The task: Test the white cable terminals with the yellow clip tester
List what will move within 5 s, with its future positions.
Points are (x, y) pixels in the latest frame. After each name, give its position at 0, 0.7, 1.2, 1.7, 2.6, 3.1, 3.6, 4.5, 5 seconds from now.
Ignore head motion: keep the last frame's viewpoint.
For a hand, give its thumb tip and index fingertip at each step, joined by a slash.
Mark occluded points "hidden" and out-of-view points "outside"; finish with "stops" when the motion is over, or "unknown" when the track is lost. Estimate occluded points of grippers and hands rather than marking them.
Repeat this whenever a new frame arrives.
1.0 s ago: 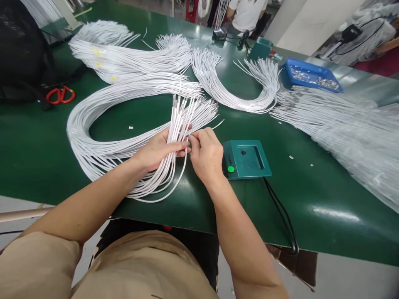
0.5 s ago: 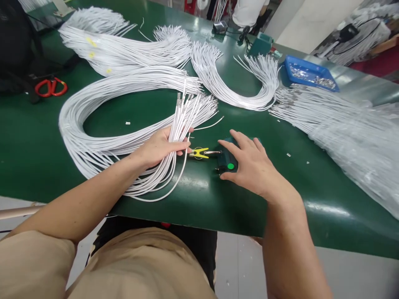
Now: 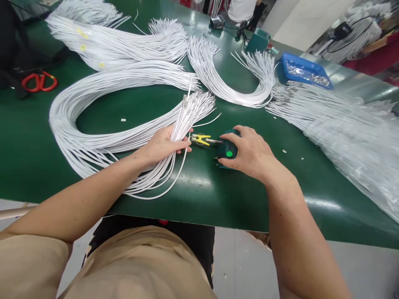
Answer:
single white cable: (173, 184) (171, 180) (172, 182) (171, 183) (169, 205) stops
single white cable: hidden hidden hidden hidden (189, 156) (184, 166) (182, 167) (185, 167) (184, 170)
left hand: (192, 142)/(192, 130) (191, 142)/(193, 133) (191, 143)/(192, 136) (189, 140)/(189, 127) (189, 137)/(183, 131) (190, 140)/(183, 137) (189, 138)/(181, 133) (190, 139)/(189, 123) (190, 141)/(190, 129)
right hand: (221, 159)/(222, 137) (210, 141)/(207, 143) (208, 139)/(207, 130) (174, 171)/(174, 177) (186, 127)/(189, 132) (189, 126)/(188, 131) (194, 122)/(195, 134) (189, 129)/(188, 135) (203, 138)/(203, 135)

